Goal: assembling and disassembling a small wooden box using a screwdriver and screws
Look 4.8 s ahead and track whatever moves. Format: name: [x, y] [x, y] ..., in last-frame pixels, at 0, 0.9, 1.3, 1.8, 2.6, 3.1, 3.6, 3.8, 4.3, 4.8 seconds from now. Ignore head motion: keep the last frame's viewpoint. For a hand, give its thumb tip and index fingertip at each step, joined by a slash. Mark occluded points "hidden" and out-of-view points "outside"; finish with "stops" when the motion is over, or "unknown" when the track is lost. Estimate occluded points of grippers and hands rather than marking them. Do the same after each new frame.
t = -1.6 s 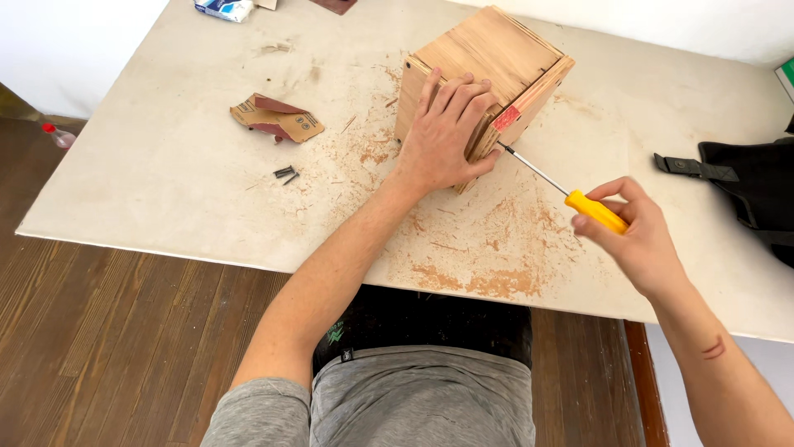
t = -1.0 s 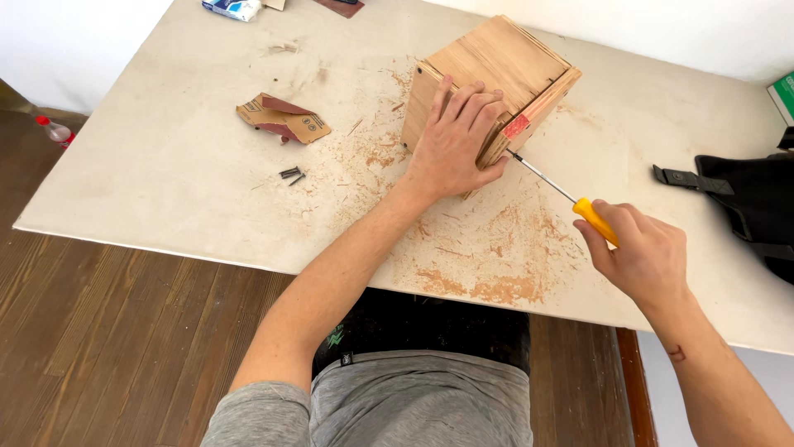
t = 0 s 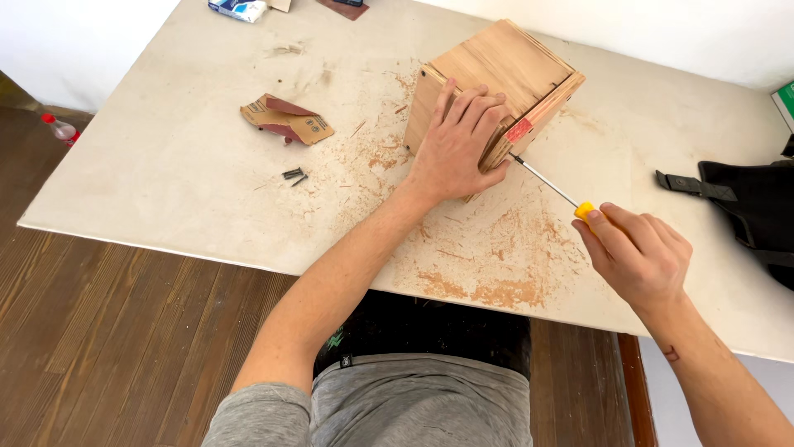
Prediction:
right hand: [579, 216]/[595, 220] [597, 222]/[611, 204] [590, 222]/[585, 220] [596, 214]/[584, 217] [576, 238]/[593, 207] [569, 241]/[587, 214] [578, 225]/[585, 210] [577, 231]/[605, 216] [574, 231]/[601, 215] [578, 229]/[610, 214]

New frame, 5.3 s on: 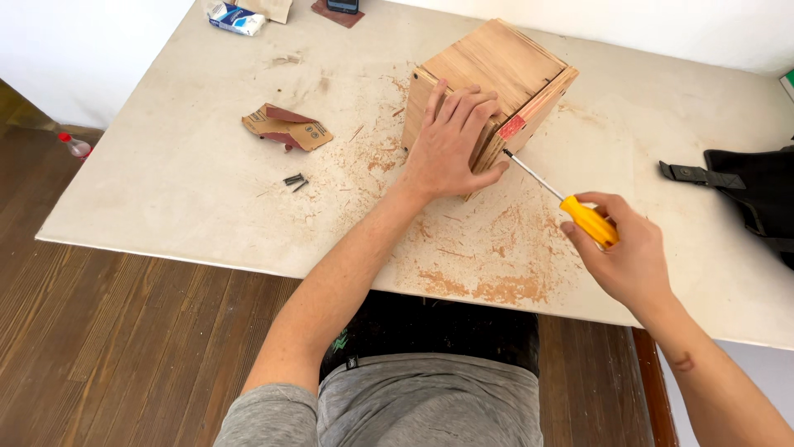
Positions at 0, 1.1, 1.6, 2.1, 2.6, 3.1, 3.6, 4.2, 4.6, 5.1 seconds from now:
yellow-handled screwdriver: [566, 202] [569, 199] [566, 201] [573, 195] [575, 195] [573, 196] [570, 195] [569, 196] [568, 201] [539, 228]
left hand: [511, 164]/[500, 112] [482, 110]/[455, 72] [483, 110]/[456, 73] [483, 113]/[455, 76] [483, 114]/[455, 78] [484, 115]/[456, 76] [483, 113]/[455, 76] [483, 114]/[454, 75] [485, 118]/[456, 80] [478, 113]/[461, 72]
right hand: [567, 224]/[579, 201] [585, 201]/[589, 214] [570, 224]/[587, 207] [575, 209]/[589, 197] [570, 205]/[585, 200] [577, 209]/[578, 198] [571, 209]/[588, 195] [573, 212]/[590, 201] [581, 202]/[593, 209] [549, 235]/[558, 226]

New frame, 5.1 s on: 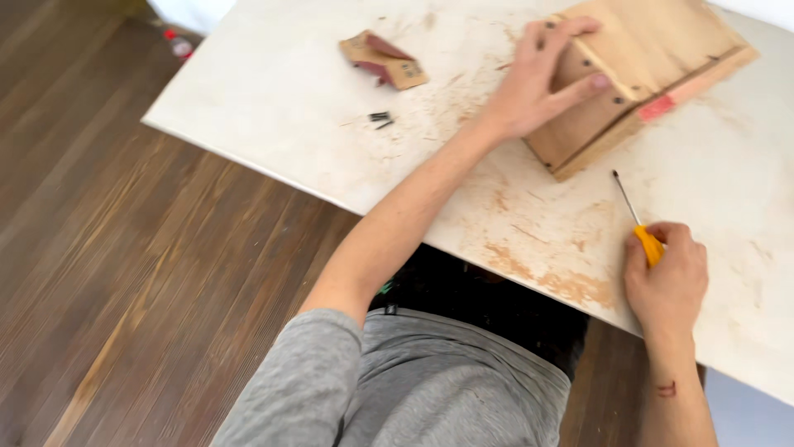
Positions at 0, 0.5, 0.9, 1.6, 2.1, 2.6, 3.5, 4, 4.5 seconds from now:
small wooden box: [633, 72] [616, 72] [616, 72] [628, 77] [647, 76] [594, 105] [608, 95] [610, 85] [611, 83]
yellow-handled screwdriver: [639, 228] [657, 227] [657, 227] [657, 227] [657, 227] [657, 227] [657, 227] [657, 227] [640, 228]
dark metal screw: [385, 124] [445, 163] [501, 200] [609, 174] [645, 159] [690, 139] [670, 133] [668, 120] [677, 125]
left hand: [608, 79]/[601, 27] [384, 124]/[376, 126] [496, 203]/[495, 201] [575, 123]/[538, 68] [659, 54]/[579, 30] [647, 41]/[575, 8] [614, 177]/[668, 76] [632, 166]/[658, 70] [622, 157]/[649, 73]
right hand: [638, 239]/[651, 233] [606, 302]/[610, 306] [524, 292]/[533, 271] [601, 184]/[600, 184] [694, 180]/[684, 184] [687, 155]/[675, 155] [679, 134]/[658, 151] [678, 124]/[653, 143] [614, 245]/[648, 237]

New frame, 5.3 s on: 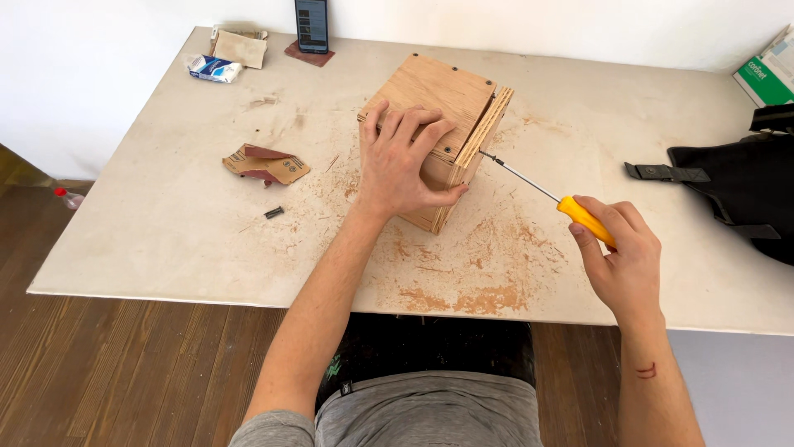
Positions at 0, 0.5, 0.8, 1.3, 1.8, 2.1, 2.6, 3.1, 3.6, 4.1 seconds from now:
yellow-handled screwdriver: [562, 204] [558, 196] [560, 186] [558, 183] [556, 187] [558, 182] [559, 182] [562, 182] [556, 191] [555, 192]
right hand: [577, 223]/[578, 201] [596, 190]/[576, 196] [601, 184]/[596, 180] [621, 169]/[597, 183] [621, 171]/[604, 179] [606, 186]/[608, 179] [612, 185]/[602, 176] [611, 187]/[623, 170] [613, 191]/[597, 210] [592, 202]/[594, 212]

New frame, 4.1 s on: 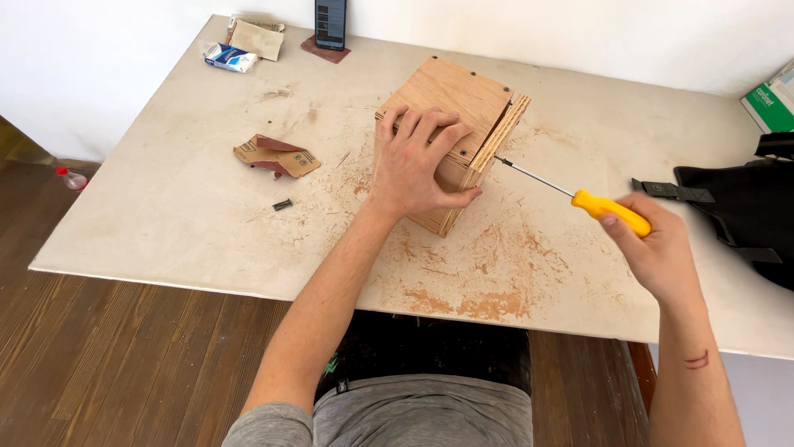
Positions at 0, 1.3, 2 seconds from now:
right hand: [603, 213]/[604, 223] [617, 204]/[623, 209] [613, 199]/[604, 223]

